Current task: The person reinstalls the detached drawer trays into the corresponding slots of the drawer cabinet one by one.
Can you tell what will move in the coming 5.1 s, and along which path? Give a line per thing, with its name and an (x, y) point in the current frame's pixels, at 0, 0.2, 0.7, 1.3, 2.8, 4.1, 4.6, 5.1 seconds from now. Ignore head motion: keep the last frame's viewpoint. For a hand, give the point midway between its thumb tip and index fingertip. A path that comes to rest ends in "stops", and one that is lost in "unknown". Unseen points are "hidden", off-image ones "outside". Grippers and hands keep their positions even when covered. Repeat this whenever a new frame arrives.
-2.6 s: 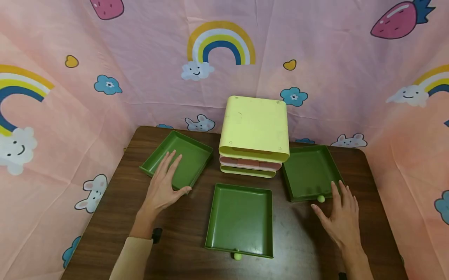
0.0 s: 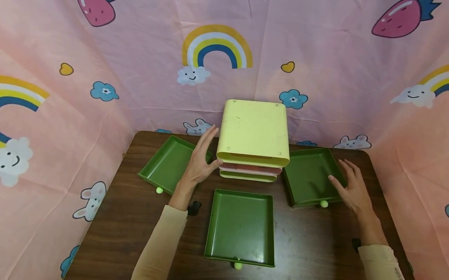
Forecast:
green drawer tray with knob: (314, 177) (314, 177) (314, 177) (313, 178) (322, 183) (316, 203) (316, 207) (318, 214)
left hand: (212, 144) (216, 143) (219, 138) (220, 135) stops
right hand: (328, 168) (328, 168) (324, 169) (323, 171) (337, 178) (333, 201) (334, 204) (337, 211)

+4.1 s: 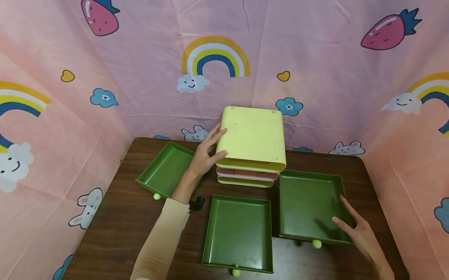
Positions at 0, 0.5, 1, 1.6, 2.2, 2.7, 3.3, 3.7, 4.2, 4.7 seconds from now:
green drawer tray with knob: (314, 207) (314, 212) (316, 218) (308, 219) (298, 218) (286, 215) (274, 214) (271, 212) (262, 212) (257, 211)
right hand: (330, 205) (331, 208) (334, 215) (325, 217) (314, 216) (302, 212) (290, 212) (287, 209) (278, 208) (273, 208)

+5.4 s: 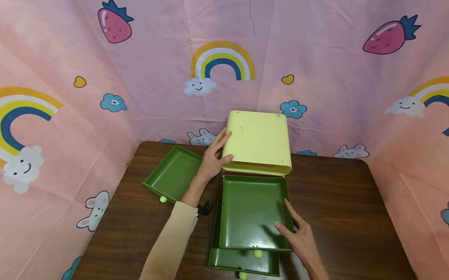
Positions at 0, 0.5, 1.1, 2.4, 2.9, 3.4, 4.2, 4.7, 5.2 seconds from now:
green drawer tray with knob: (255, 212) (251, 209) (253, 207) (253, 204) (252, 205) (251, 200) (251, 197) (252, 195) (251, 193)
right hand: (272, 208) (268, 206) (269, 204) (271, 210) (270, 211) (268, 206) (267, 203) (268, 200) (268, 195)

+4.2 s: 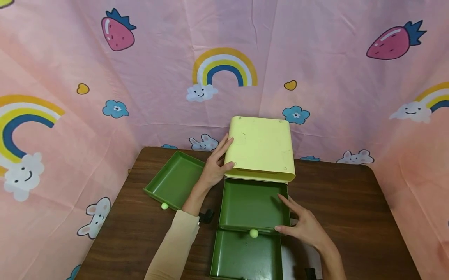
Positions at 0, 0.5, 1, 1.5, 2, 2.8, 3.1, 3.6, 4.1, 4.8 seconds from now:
green drawer tray with knob: (254, 204) (254, 202) (254, 199) (254, 198) (256, 196) (255, 193) (255, 193) (255, 190) stops
right hand: (270, 210) (271, 207) (271, 202) (274, 203) (277, 200) (278, 193) (278, 191) (278, 186) (276, 185) (275, 182)

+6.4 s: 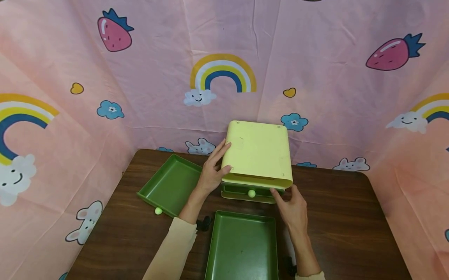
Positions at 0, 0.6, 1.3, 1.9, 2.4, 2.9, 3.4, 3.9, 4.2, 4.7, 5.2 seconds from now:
right hand: (270, 188) (274, 187) (275, 194) (272, 209) (272, 218) (268, 225) (267, 231) (265, 237) (263, 241) (262, 246) (263, 246)

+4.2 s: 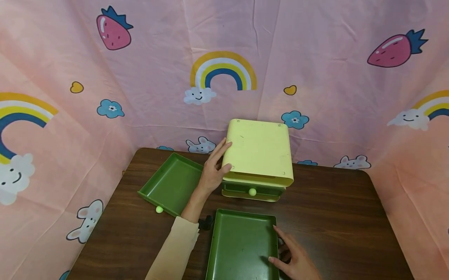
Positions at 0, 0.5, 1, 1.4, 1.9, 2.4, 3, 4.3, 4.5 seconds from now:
green drawer tray with knob: (243, 247) (244, 247) (243, 248) (244, 247) (245, 244) (248, 238) (249, 232) (250, 223) (250, 223)
right hand: (263, 239) (263, 244) (263, 244) (265, 244) (266, 242) (268, 234) (269, 226) (269, 215) (268, 218)

